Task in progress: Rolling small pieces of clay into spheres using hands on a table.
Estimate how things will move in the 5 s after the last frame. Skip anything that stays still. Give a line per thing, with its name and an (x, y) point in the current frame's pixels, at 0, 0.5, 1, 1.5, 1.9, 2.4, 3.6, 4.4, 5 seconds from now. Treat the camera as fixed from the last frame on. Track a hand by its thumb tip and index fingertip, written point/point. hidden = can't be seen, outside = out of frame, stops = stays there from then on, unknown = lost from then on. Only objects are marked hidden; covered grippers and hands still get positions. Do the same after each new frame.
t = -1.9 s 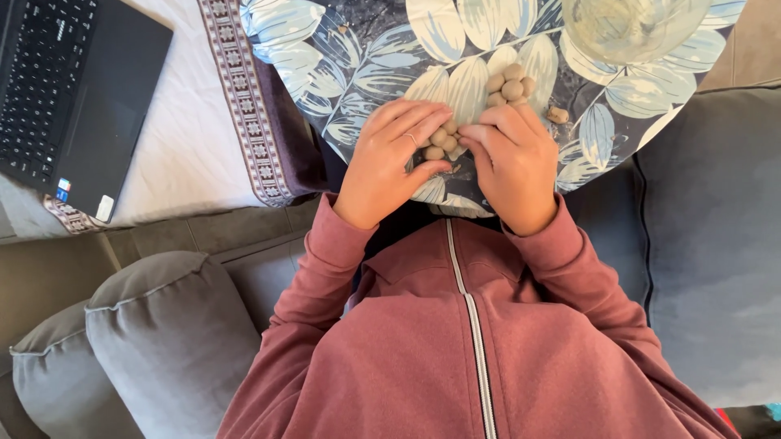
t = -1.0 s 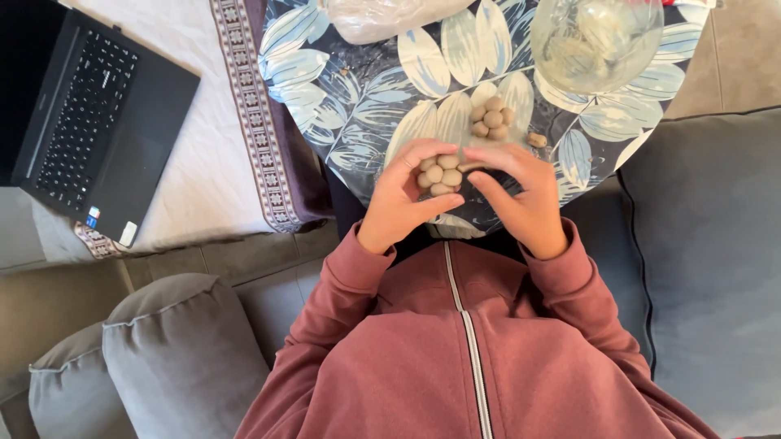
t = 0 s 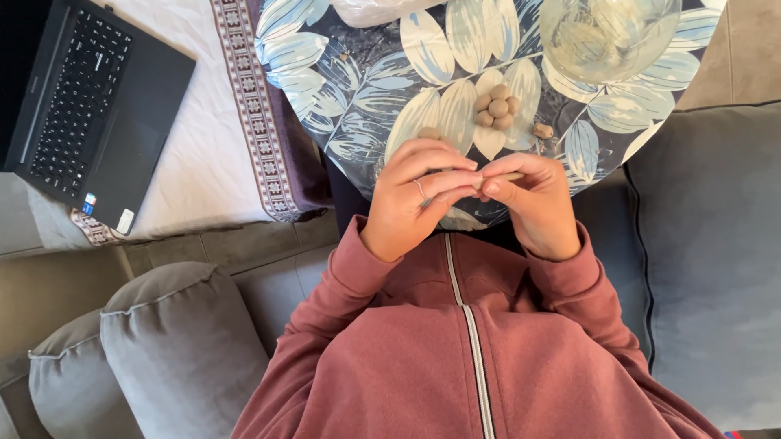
thin rolled clay stem: (503, 178) (483, 197) (510, 179) (474, 182) (471, 185) (468, 181) (473, 180) (493, 205) (487, 186)
left hand: (477, 184)/(483, 174) (481, 200)/(479, 193) (476, 190)/(466, 163) (474, 179)/(467, 169) (468, 184)/(469, 177) (463, 178)/(466, 176) (466, 181)/(471, 180) (478, 213)/(488, 184) (471, 180)/(485, 179)
right hand: (482, 189)/(486, 178) (482, 206)/(485, 195) (487, 190)/(494, 174) (484, 197)/(483, 179) (470, 199)/(474, 184) (465, 201)/(472, 182) (472, 195)/(476, 185) (508, 187)/(490, 206) (488, 190)/(479, 189)

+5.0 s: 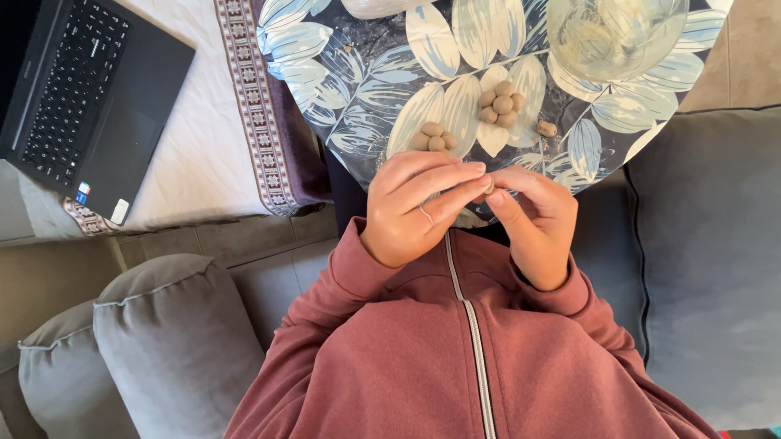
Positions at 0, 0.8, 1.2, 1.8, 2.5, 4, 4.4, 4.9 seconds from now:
flower-shaped cluster of clay balls: (432, 140) (432, 140) (432, 140) (437, 150) (442, 153) (449, 165) stops
thin rolled clay stem: (491, 188) (496, 195) (485, 192) (484, 161) (464, 151) (474, 162) (480, 165) (488, 169)
left hand: (475, 181)/(489, 181) (476, 188)/(493, 188) (474, 203)/(477, 180) (460, 169)/(440, 109) (460, 171)/(444, 127) (479, 173)/(453, 140) (478, 173)/(461, 134) (479, 171)/(466, 131)
right hand: (491, 191)/(481, 190) (483, 201)/(479, 200) (489, 197)/(478, 194) (465, 156)/(471, 153) (465, 145)/(464, 143) (470, 160)/(470, 159) (465, 159)/(460, 165) (469, 160)/(462, 165)

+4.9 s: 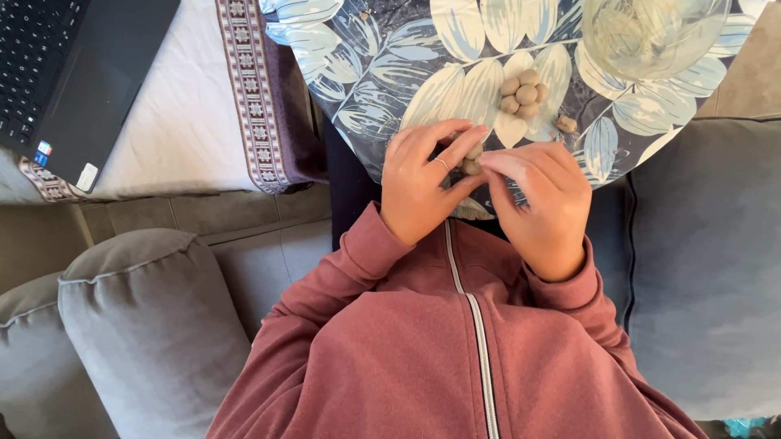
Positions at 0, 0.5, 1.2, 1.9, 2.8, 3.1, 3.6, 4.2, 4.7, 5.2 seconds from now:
flower-shaped cluster of clay balls: (469, 160) (475, 158) (477, 157) (477, 156) (476, 152) (475, 154) (468, 168) (477, 183) (481, 191) (479, 181)
thin rolled clay stem: (511, 165) (520, 170) (524, 173) (526, 175) (517, 171) (512, 168) (475, 119) (479, 125) (484, 129) (479, 125)
left hand: (493, 166)/(489, 123) (489, 172)/(491, 126) (496, 168)/(492, 129) (495, 165)/(492, 128) (492, 161)/(494, 125) (495, 165)/(489, 125) (459, 151)/(488, 153) (465, 157)/(491, 139) (458, 156)/(490, 165) (465, 158)/(497, 155)
right hand: (491, 155)/(485, 160) (501, 156)/(501, 157) (507, 154)/(508, 162) (505, 152)/(506, 167) (493, 152)/(500, 154) (486, 168)/(521, 107) (505, 177)/(499, 143) (488, 162)/(487, 152) (511, 186)/(492, 167) (544, 191)/(524, 152)

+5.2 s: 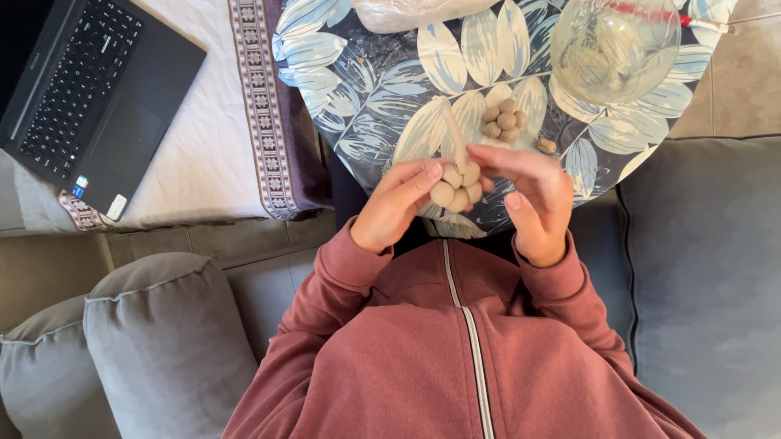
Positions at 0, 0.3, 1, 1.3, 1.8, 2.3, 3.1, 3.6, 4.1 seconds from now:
flower-shaped cluster of clay balls: (456, 185) (456, 164) (451, 170) (450, 167) (450, 165) (427, 156) (455, 163) (458, 149) (461, 159)
thin rolled clay stem: (455, 137) (476, 186) (478, 197) (483, 188) (477, 189) (452, 147) (429, 130) (441, 115) (451, 127)
left hand: (443, 165)/(473, 163) (462, 183)/(465, 136) (462, 184)/(460, 143) (463, 183)/(460, 137) (463, 186)/(460, 140) (460, 178)/(423, 119) (449, 166)/(454, 146) (450, 149)/(451, 129) (456, 173)/(454, 147)
right hand: (513, 191)/(495, 158) (488, 158)/(474, 133) (459, 168)/(455, 150) (466, 156)/(460, 143) (461, 157)/(460, 142) (482, 167)/(472, 139) (470, 161)/(478, 144) (465, 142)/(471, 131) (463, 168)/(464, 141)

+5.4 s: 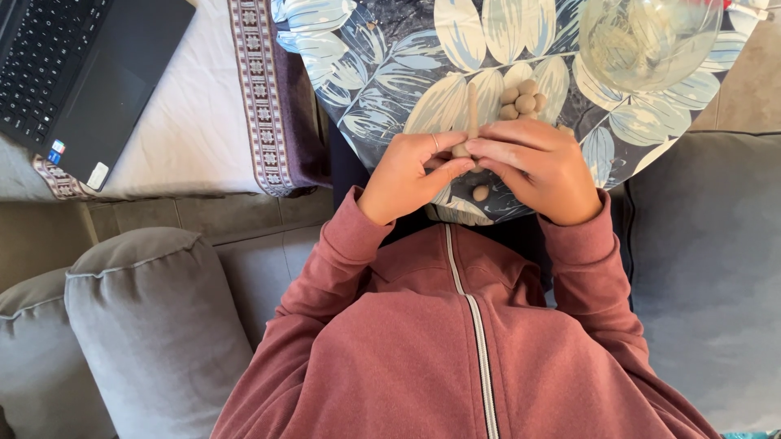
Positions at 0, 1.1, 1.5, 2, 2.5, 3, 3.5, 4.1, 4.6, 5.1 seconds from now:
thin rolled clay stem: (472, 112) (468, 116) (476, 130) (501, 161) (508, 134) (503, 132) (499, 135) (492, 107) (496, 109) (478, 122)
left hand: (467, 163)/(474, 136) (469, 159)/(457, 93) (477, 167)/(470, 134) (472, 163)/(472, 138) (480, 158)/(476, 123) (479, 151)/(478, 120) (475, 150)/(483, 130) (466, 140)/(468, 118) (463, 142)/(461, 110) (452, 141)/(449, 107)
right hand: (481, 155)/(471, 145) (474, 152)/(475, 136) (477, 161)/(487, 134) (473, 160)/(479, 148) (488, 145)/(487, 135) (482, 139)/(484, 133) (475, 145)/(478, 134) (479, 140)/(474, 113) (487, 135)/(490, 110) (469, 174)/(471, 132)

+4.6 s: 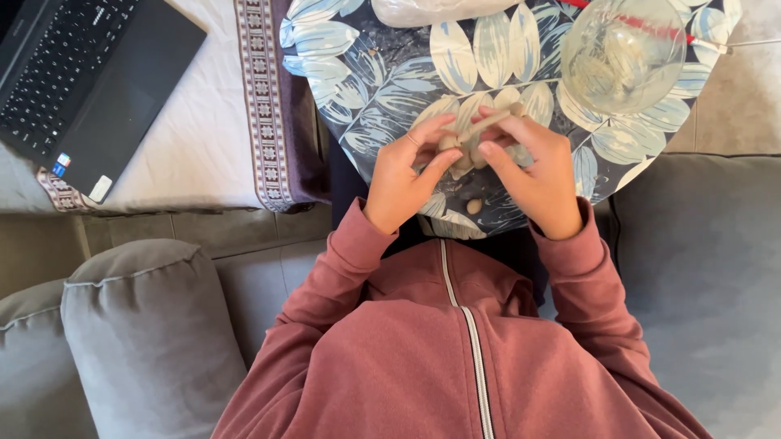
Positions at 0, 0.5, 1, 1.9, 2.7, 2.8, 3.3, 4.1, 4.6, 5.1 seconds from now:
flower-shaped cluster of clay balls: (460, 154) (453, 169) (449, 158) (439, 157) (438, 159) (440, 156) (444, 157) (445, 170) stops
thin rolled clay stem: (487, 123) (471, 134) (453, 117) (451, 118) (443, 115) (449, 116) (451, 114) (453, 131) stops
left hand: (457, 154)/(455, 125) (448, 152)/(444, 121) (433, 174)/(431, 121) (441, 181)/(438, 126) (421, 175)/(432, 132) (423, 175)/(430, 133) (429, 174)/(439, 132) (441, 187)/(442, 137) (440, 183)/(428, 122) (439, 188)/(440, 140)
right hand: (479, 146)/(481, 124) (464, 183)/(465, 144) (448, 183)/(457, 144) (433, 182)/(453, 143) (448, 189)/(452, 148) (444, 195)/(451, 139) (448, 191)/(451, 141) (444, 188)/(448, 148) (443, 189)/(454, 157) (441, 186)/(456, 158)

